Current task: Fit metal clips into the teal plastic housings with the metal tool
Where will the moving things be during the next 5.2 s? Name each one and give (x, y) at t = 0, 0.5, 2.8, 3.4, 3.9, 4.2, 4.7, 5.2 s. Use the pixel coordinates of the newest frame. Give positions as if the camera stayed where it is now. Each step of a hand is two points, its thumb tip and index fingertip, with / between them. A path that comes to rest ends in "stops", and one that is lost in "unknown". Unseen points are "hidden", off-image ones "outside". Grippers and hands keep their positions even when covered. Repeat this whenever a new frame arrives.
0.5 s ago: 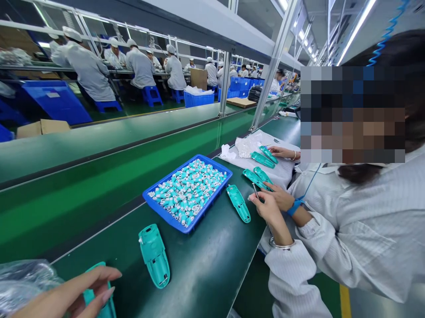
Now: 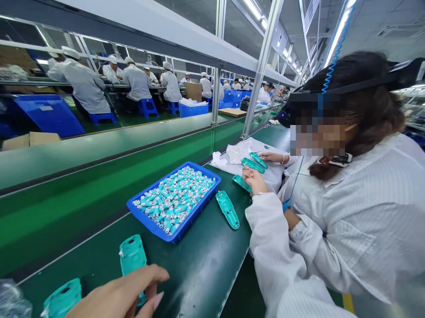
thin metal tool: (242, 195) (238, 193) outside outside (2, 223) (27, 216) (100, 240) (135, 252)

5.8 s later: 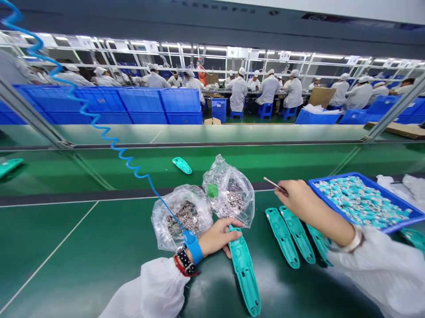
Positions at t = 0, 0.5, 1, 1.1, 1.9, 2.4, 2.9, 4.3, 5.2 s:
thin metal tool: (278, 186) (189, 157) (201, 144) (204, 141) (273, 226) (265, 231) (183, 222) (186, 220) (240, 241)
teal plastic housing: (244, 270) (240, 245) (241, 254) (243, 266) (239, 301) outside outside outside (235, 297)
teal plastic housing: (182, 165) (184, 167) (190, 160) (200, 155) (267, 251) (256, 276) stops
left hand: (246, 235)/(244, 228) (248, 244)/(248, 235) (245, 240)/(248, 230) (245, 237)/(246, 229) (243, 254)/(245, 253) (235, 266)/(240, 265) (235, 270)/(245, 254) (235, 268)/(245, 262) (238, 255)/(238, 256)
right hand: (277, 191)/(278, 196) (188, 161)/(194, 160) (193, 152)/(199, 153) (207, 146)/(214, 150) (279, 235)/(270, 217) (262, 236)/(263, 230) (192, 226)/(191, 227) (193, 229)/(193, 228) (217, 250)/(218, 252)

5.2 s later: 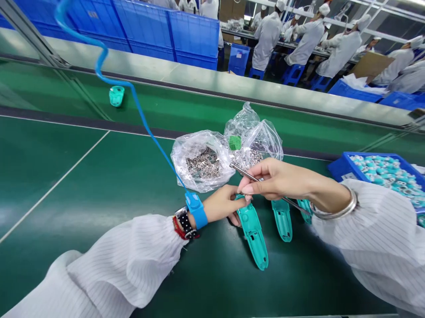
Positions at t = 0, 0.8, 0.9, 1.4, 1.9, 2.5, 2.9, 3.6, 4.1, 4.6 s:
thin metal tool: (269, 187) (265, 179) (261, 177) (237, 154) (213, 146) (240, 159) (264, 166) (286, 191) (244, 226) (239, 224)
teal plastic housing: (252, 231) (229, 240) (230, 240) (226, 238) (226, 238) (226, 238) (226, 238) (225, 232) (229, 233) (235, 234)
small metal clip: (240, 192) (246, 182) (241, 180) (218, 160) (219, 159) (221, 157) (235, 171) (269, 204) hidden hidden
left hand: (253, 202)/(251, 203) (248, 194)/(245, 198) (246, 195)/(243, 198) (226, 166)/(216, 180) (213, 162)/(210, 167) (225, 166)/(223, 161) (252, 176)/(246, 182) (249, 198)/(244, 185) (249, 193)/(238, 187) (249, 192)/(241, 188)
right hand: (243, 191)/(241, 194) (239, 178)/(242, 178) (236, 175)/(239, 176) (213, 155)/(215, 154) (206, 153)/(207, 156) (219, 156)/(219, 151) (243, 173)/(244, 171) (265, 202)/(268, 206) (234, 229)/(242, 240) (234, 228)/(241, 239)

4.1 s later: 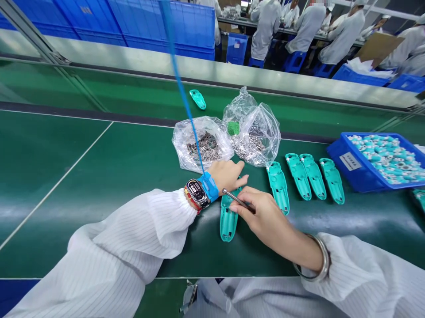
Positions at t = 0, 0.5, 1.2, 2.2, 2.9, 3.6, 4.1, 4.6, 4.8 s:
thin metal tool: (242, 202) (237, 202) (301, 171) (258, 173) (310, 154) outside outside (424, 152) outside
teal plastic housing: (229, 212) (234, 213) (237, 210) (239, 211) (234, 208) outside outside outside outside
teal plastic housing: (197, 99) (197, 99) (197, 99) (197, 99) (197, 99) (197, 99) (258, 100) (281, 100) (299, 96)
left hand: (247, 175)/(237, 171) (247, 173)/(239, 172) (245, 170)/(238, 174) (246, 177)/(240, 175) (243, 172)/(236, 177) (283, 95)/(274, 101) unknown
right hand: (232, 205)/(240, 215) (233, 205)/(239, 214) (343, 150)/(301, 188) (265, 167)/(250, 181) (279, 172)/(268, 177) outside unknown

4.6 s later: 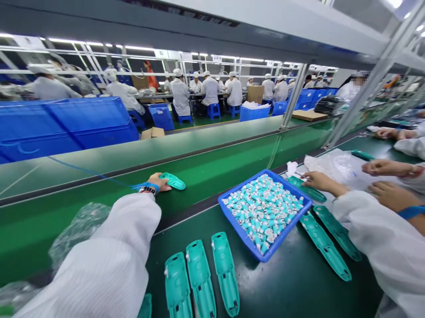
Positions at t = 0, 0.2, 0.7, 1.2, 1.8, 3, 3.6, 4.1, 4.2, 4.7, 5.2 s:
thin metal tool: (301, 175) (306, 163) (150, 270) (119, 270) (123, 257) outside outside outside hidden outside outside
teal plastic housing: (307, 188) (314, 195) (314, 195) (314, 195) hidden hidden hidden hidden hidden hidden hidden
teal plastic housing: (173, 181) (182, 176) outside outside outside outside outside outside outside outside outside
small metal clip: hidden hidden hidden hidden (137, 273) outside outside outside stops
left hand: (169, 177)/(170, 176) (175, 178)/(174, 169) outside outside outside outside outside outside outside outside/(147, 315) outside/(147, 314)
right hand: (300, 171)/(303, 173) (307, 170)/(304, 167) (154, 274)/(152, 274) (136, 271)/(135, 267) (134, 272)/(137, 272) outside outside outside unknown

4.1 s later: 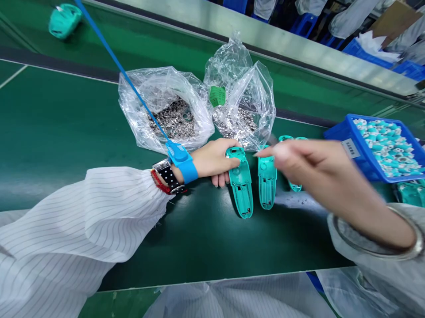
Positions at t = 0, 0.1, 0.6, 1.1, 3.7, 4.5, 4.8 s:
thin metal tool: (318, 140) (354, 119) (330, 138) (320, 141) (178, 122) (175, 118) (180, 116)
right hand: (278, 151)/(261, 165) (402, 62)/(338, 143) (363, 114)/(315, 159) (357, 114)/(312, 156) (185, 140)/(182, 131) (177, 132)/(187, 133) (182, 129)/(190, 131)

